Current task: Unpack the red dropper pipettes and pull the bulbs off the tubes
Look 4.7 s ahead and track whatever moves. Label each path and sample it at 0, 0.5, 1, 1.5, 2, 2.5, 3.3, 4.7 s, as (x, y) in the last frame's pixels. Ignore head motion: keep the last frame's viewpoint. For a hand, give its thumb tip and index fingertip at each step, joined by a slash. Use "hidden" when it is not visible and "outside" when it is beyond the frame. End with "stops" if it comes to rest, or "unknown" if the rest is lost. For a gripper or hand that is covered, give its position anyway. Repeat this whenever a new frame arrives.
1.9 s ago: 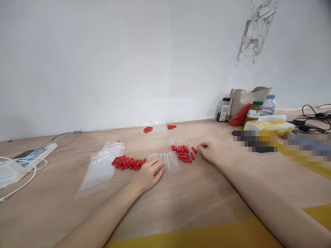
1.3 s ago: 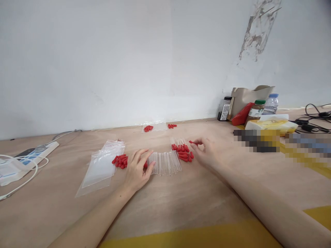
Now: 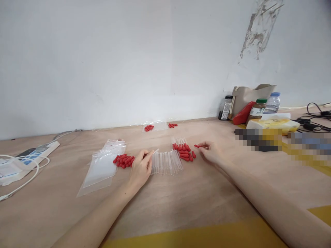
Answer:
red rubber dropper bulb: (197, 146) (196, 150) (195, 152) (197, 152) (196, 153) (196, 153) hidden hidden
red rubber dropper bulb: hidden hidden hidden hidden hidden hidden (180, 171) (204, 140)
clear dropper tube: hidden hidden hidden hidden hidden hidden (173, 171) (156, 149)
left hand: (150, 158)/(156, 152) (159, 163)/(162, 163) (167, 177)/(166, 159) (173, 179)/(163, 151) (177, 175)/(165, 149) (171, 167)/(164, 150) (170, 171)/(171, 170) (151, 158)/(156, 150)
right hand: (199, 147)/(198, 146) (196, 151)/(196, 150) (197, 149)/(197, 146) (197, 147)/(197, 146) (184, 143)/(189, 147) (184, 142)/(189, 149) (181, 172)/(181, 170) (203, 142)/(201, 140)

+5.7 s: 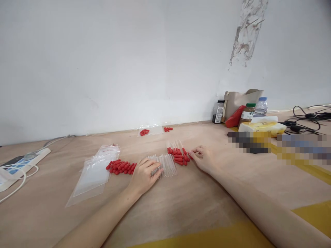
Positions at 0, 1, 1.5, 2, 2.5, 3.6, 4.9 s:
red rubber dropper bulb: hidden hidden (185, 163) (174, 181) (197, 153) (187, 154) hidden
clear dropper tube: hidden hidden (176, 163) (166, 182) (151, 171) (159, 168) hidden
left hand: (161, 169)/(162, 166) (165, 182)/(158, 155) (155, 173)/(152, 158) (163, 183)/(164, 183) (148, 174)/(151, 173) (162, 170)/(164, 168) (167, 178)/(161, 159)

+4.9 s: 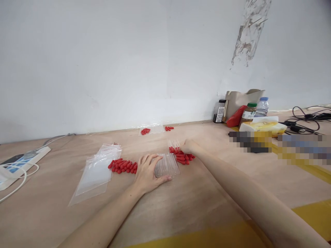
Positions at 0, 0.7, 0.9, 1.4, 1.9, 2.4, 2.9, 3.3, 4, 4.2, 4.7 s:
red rubber dropper bulb: hidden (182, 170) (179, 171) (181, 183) (207, 142) (188, 149) hidden hidden hidden hidden hidden
clear dropper tube: hidden (173, 172) (172, 173) (174, 182) (154, 157) (168, 158) hidden hidden hidden hidden hidden
red rubber dropper bulb: hidden hidden hidden hidden hidden hidden hidden hidden (181, 143) (182, 144) (178, 179)
clear dropper tube: hidden hidden hidden hidden hidden hidden hidden hidden (178, 136) (176, 140) (171, 180)
left hand: (170, 177)/(163, 158) (169, 175)/(172, 168) (170, 175)/(172, 173) (168, 182)/(170, 182) (153, 163)/(158, 157) (167, 162)/(171, 160) (177, 175)/(174, 164) (178, 178)/(172, 158) (162, 181)/(164, 176) (160, 177)/(161, 167) (165, 181)/(167, 181)
right hand: (179, 151)/(183, 153) (188, 170)/(182, 167) (183, 175)/(179, 170) (187, 181)/(185, 183) (208, 145)/(205, 141) (188, 149)/(188, 151) (190, 146)/(189, 152) (190, 146)/(189, 149) (179, 138)/(180, 141) (183, 146)/(182, 145) (181, 178)/(179, 178)

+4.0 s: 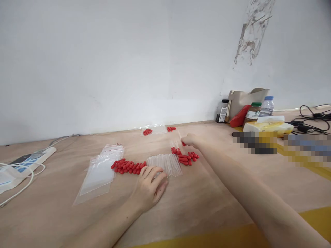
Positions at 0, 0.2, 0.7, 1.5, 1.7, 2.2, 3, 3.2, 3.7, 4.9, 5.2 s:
red rubber dropper bulb: (184, 143) (184, 144) (181, 180) (202, 144) (196, 141) (194, 150) hidden hidden hidden hidden hidden
clear dropper tube: (180, 136) (178, 141) (173, 180) (150, 158) (162, 153) (173, 162) hidden hidden hidden hidden hidden
clear dropper tube: hidden hidden hidden hidden hidden hidden hidden hidden hidden (146, 163) (147, 156)
left hand: (164, 181)/(167, 176) (162, 178)/(163, 167) (168, 181)/(169, 182) (149, 165)/(154, 158) (160, 159)/(164, 158) (177, 167)/(177, 165) (179, 177)/(173, 162) (164, 178)/(163, 166) (158, 177)/(159, 170) (146, 171)/(150, 168) (143, 161)/(147, 158)
right hand: (181, 139)/(182, 142) (185, 146)/(184, 145) (183, 179)/(181, 179) (204, 147)/(201, 143) (197, 144)/(198, 142) (193, 148)/(194, 150) (190, 146)/(190, 150) (181, 146)/(185, 150) (180, 148)/(182, 149) (201, 160)/(199, 161) (201, 153)/(198, 150)

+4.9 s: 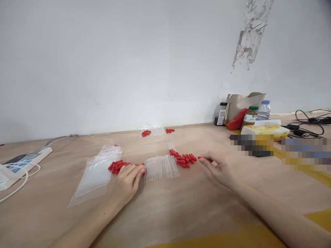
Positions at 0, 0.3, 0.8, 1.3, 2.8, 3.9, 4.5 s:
red rubber dropper bulb: (200, 158) (198, 153) (193, 143) (186, 154) hidden hidden hidden
clear dropper tube: (144, 165) (145, 157) (147, 163) hidden hidden hidden hidden
red rubber dropper bulb: hidden hidden hidden hidden hidden (179, 188) (194, 142)
clear dropper tube: hidden hidden hidden hidden hidden (169, 188) (146, 157)
left hand: (144, 172)/(147, 170) (141, 163)/(145, 159) (148, 168)/(151, 168) (156, 182)/(154, 168) (152, 187)/(149, 160) (161, 190)/(162, 191) (142, 162)/(148, 156)
right hand: (199, 162)/(197, 163) (199, 155)/(197, 152) (191, 143)/(193, 144) (186, 150)/(189, 153) (177, 151)/(179, 152) (179, 189)/(181, 187) (194, 144)/(194, 142)

